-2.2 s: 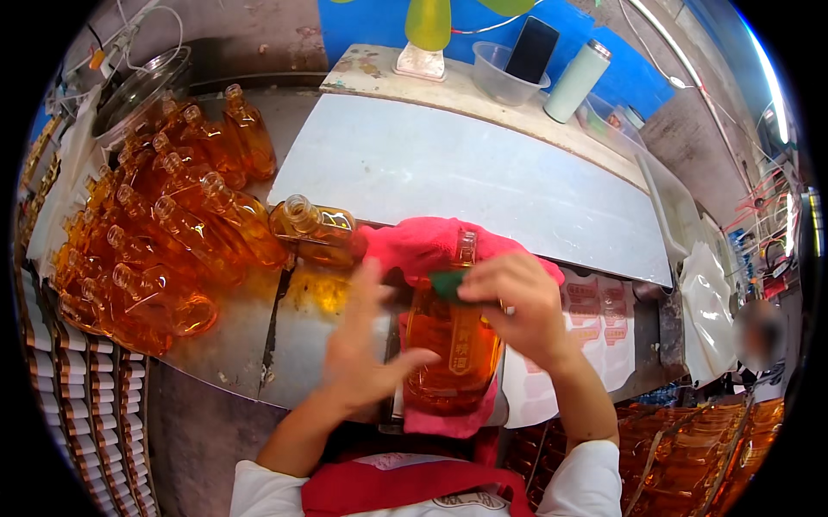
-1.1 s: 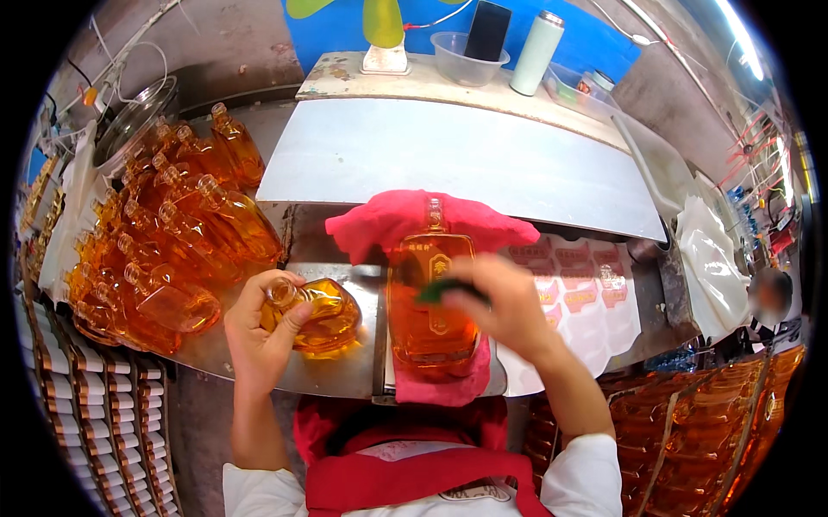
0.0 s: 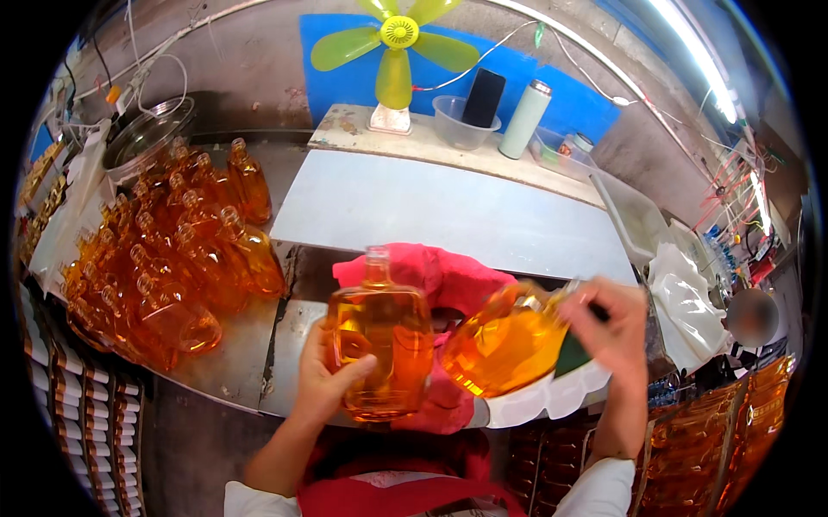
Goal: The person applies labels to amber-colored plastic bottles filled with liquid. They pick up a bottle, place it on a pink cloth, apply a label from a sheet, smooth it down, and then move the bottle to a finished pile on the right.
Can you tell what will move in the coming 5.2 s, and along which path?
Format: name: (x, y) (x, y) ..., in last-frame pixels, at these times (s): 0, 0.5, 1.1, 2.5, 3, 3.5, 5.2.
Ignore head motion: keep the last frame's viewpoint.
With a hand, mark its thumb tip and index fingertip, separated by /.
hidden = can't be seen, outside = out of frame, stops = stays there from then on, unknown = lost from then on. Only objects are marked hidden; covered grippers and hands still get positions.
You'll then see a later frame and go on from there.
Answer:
green scraper card: (572, 353) (547, 168) (523, 402) hidden hidden (463, 400) (501, 375)
flat amber bottle: (507, 343) (525, 176) stops
flat amber bottle: (379, 350) (428, 348) (429, 343) stops
left hand: (371, 360)/(347, 320) (423, 350)/(398, 316) (419, 342)/(390, 296) (419, 309)/(403, 285) (420, 310)/(406, 284) (428, 354)/(432, 303) (435, 370)/(430, 302)
right hand: (559, 303)/(564, 309) (543, 133)/(553, 139) (519, 374)/(511, 353) (447, 375)/(433, 360) (449, 400)/(443, 389) (442, 357)/(465, 314) (501, 349)/(489, 345)

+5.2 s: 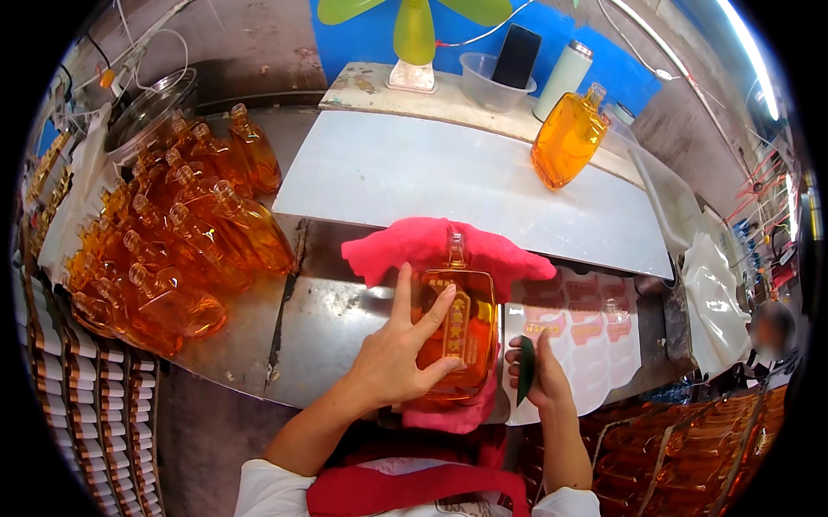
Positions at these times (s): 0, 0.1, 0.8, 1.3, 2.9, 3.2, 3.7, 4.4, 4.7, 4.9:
green scraper card: (524, 368) (521, 370) (457, 264) (474, 329) (471, 415) (534, 326) (649, 325) (632, 166) (628, 291) (578, 376)
flat amber bottle: (453, 333) (451, 333) (449, 336) (449, 336) (449, 336) (449, 339) (586, 294) (601, 166) stops
flat amber bottle: (181, 306) (181, 306) (181, 306) (181, 306) (181, 306) (181, 306) (181, 306) (174, 312) (184, 325) (205, 328)
left hand: (453, 365)/(452, 288) (452, 365)/(451, 289) (386, 327)/(347, 258) (173, 288)/(152, 271) (394, 380)/(377, 343) (426, 327)/(412, 279) (244, 320)/(213, 295) (173, 308)/(130, 305) (175, 314)/(145, 317) (201, 326)/(167, 324)
right hand: (526, 339)/(515, 334) (525, 346)/(519, 339) (465, 278)/(468, 264) (491, 346)/(492, 339) (484, 409)/(487, 402) (518, 275)/(522, 258) (643, 255)/(646, 266) (616, 123)/(634, 117) (627, 249)/(634, 235) (581, 343)/(579, 327)

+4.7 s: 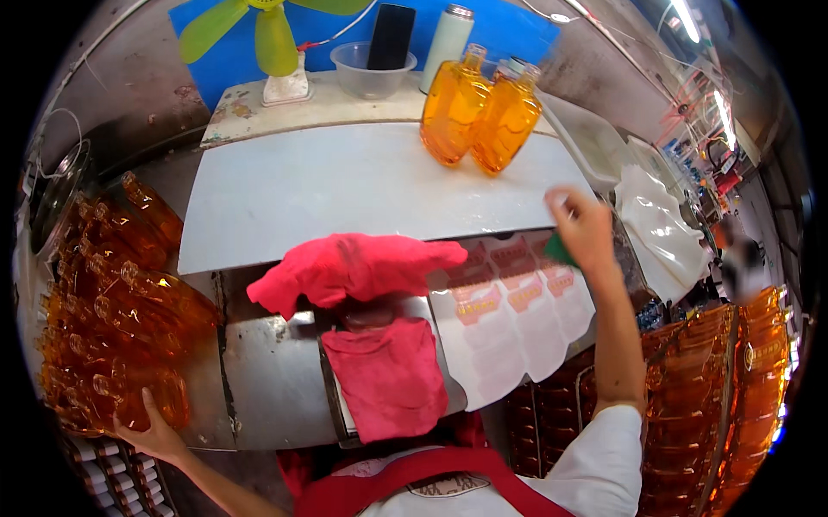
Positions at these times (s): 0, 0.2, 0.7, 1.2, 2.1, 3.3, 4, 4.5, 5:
green scraper card: (559, 249) (532, 341) (505, 420) (492, 394) hidden (429, 399) (470, 338) (361, 269) (410, 393)
flat amber bottle: (149, 398) (168, 399) (362, 356) (373, 345) (376, 348) (375, 345) (378, 344) (375, 349) (372, 348)
clear label with gold lettering: hidden hidden (500, 362) (443, 311) (376, 337) stops
left hand: (137, 392)/(114, 404) (161, 397)/(133, 404) (343, 335)/(315, 297) (354, 336)/(323, 282) (359, 304)/(338, 283) (382, 371)/(365, 310) (386, 372)/(368, 311) (383, 370)/(329, 297) (120, 410)/(90, 433)
right hand: (548, 208)/(553, 191) (526, 309)/(519, 293) (501, 398)/(499, 372) (461, 347)/(442, 329) (409, 389)/(389, 366) (393, 361)/(408, 304) (465, 299)/(451, 306) (365, 280)/(357, 258) (427, 392)/(420, 386)

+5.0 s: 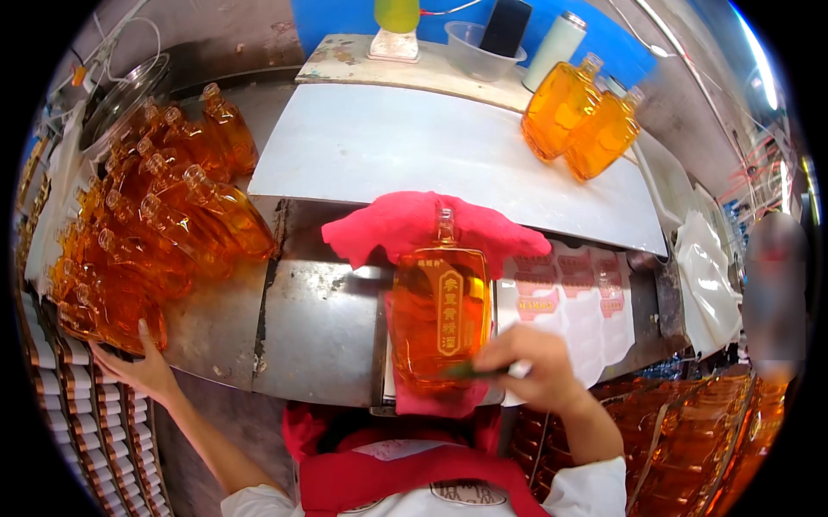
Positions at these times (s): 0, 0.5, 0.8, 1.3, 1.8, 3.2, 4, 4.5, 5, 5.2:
green scraper card: (468, 371) (464, 374) (487, 265) (544, 371) (677, 213) (541, 432) hidden hidden (475, 377) (476, 375)
flat amber bottle: (440, 315) (440, 315) (442, 318) (469, 355) (646, 196) (636, 158) stops
flat amber bottle: (127, 319) (139, 321) (251, 320) (322, 310) (437, 321) (434, 309) (439, 316) stops
clear label with gold lettering: hidden hidden hidden hidden hidden (540, 376) (445, 305) stops
left hand: (133, 320)/(91, 336) (144, 323)/(118, 333) (265, 337)/(221, 311) (326, 330)/(288, 297) (421, 314)/(393, 249) (417, 291)/(396, 235) (433, 270)/(410, 240) (439, 266)/(410, 240) (438, 328)/(448, 270) (439, 326)/(449, 266)
right hand: (484, 374)/(483, 365) (483, 385)/(481, 379) (488, 239)/(483, 224) (519, 339)/(532, 325) (683, 164)/(692, 180) (541, 394)/(540, 387) (453, 347)/(455, 338) (481, 357)/(483, 345) (456, 331)/(492, 274) (456, 328)/(489, 273)

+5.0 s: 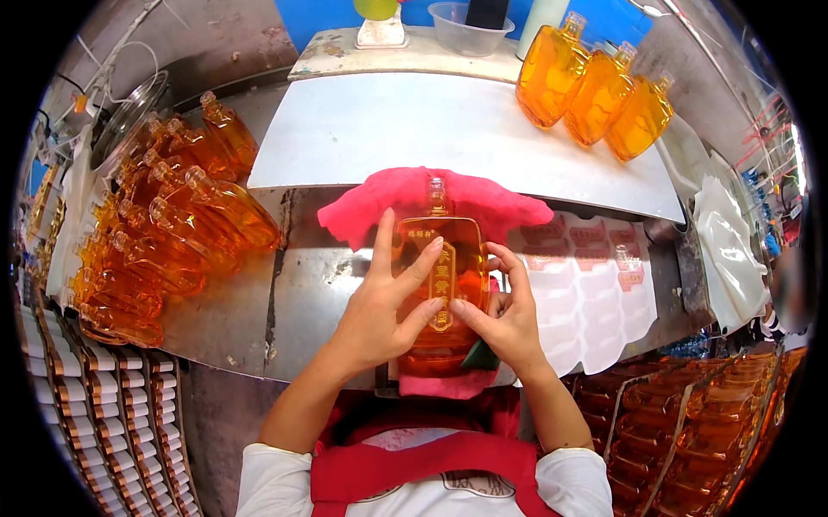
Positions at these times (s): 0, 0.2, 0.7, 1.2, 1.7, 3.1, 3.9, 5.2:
green scraper card: (480, 355) (481, 353) (477, 357) (493, 349) (458, 277) (497, 279) (648, 341) hidden
flat amber bottle: (439, 288) (440, 287) (439, 292) (440, 291) (437, 293) (433, 295) (604, 298) (670, 148)
flat amber bottle: (201, 240) (201, 240) (201, 240) (201, 240) (201, 240) (211, 271) (290, 304) (434, 304)
left hand: (436, 305)/(441, 244) (437, 303)/(441, 240) (437, 312)/(436, 246) (438, 310)/(433, 240) (440, 312)/(414, 228) (198, 272)/(182, 258) (280, 312)/(231, 286) (417, 281)/(395, 230)
right hand: (457, 308)/(492, 248) (457, 305)/(489, 246) (452, 309)/(491, 249) (471, 294)/(489, 253) (459, 288)/(458, 257) (503, 265)/(498, 251) (657, 265)/(658, 282) (595, 367)/(599, 336)

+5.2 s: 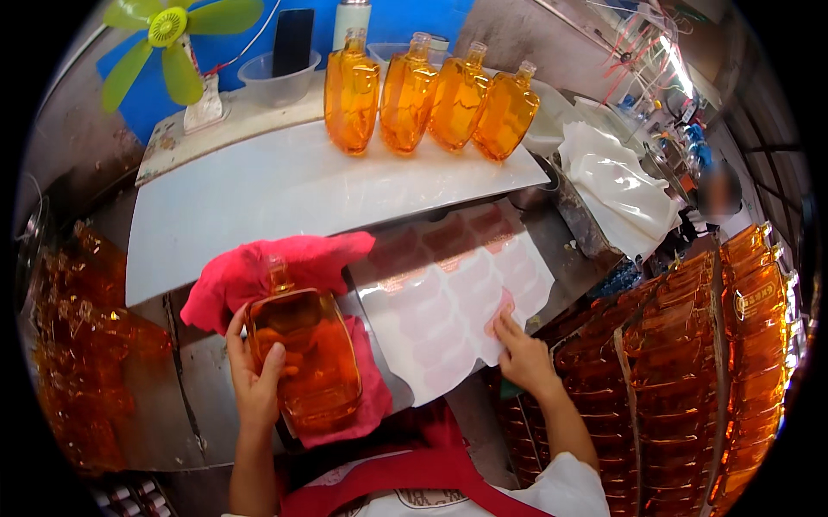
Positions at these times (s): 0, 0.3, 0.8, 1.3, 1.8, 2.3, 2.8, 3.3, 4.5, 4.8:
green scraper card: hidden (502, 407) (473, 406) (434, 402) (379, 393) (362, 398) (362, 398) (384, 376) (335, 394) (323, 424)
flat amber bottle: (129, 333) (129, 333) (129, 333) (129, 333) (129, 333) (129, 333) (129, 333) (129, 333) (133, 334) (147, 365)
clear label with gold lettering: (501, 314) (499, 340) (295, 333) (301, 337) (299, 341) (303, 337) (299, 340) stops
left hand: (277, 346)/(245, 306) (283, 347)/(247, 306) (279, 333)/(240, 295) (273, 311)/(251, 292) (274, 331)/(235, 289) unknown
right hand: (507, 353)/(498, 323) (504, 358)/(503, 348) (332, 356)/(299, 350) (333, 370)/(303, 355) (345, 348)/(336, 312) (319, 359)/(330, 289) (322, 359)/(334, 287) (341, 327)/(346, 289) (359, 384)/(336, 381) (350, 417)/(333, 420)

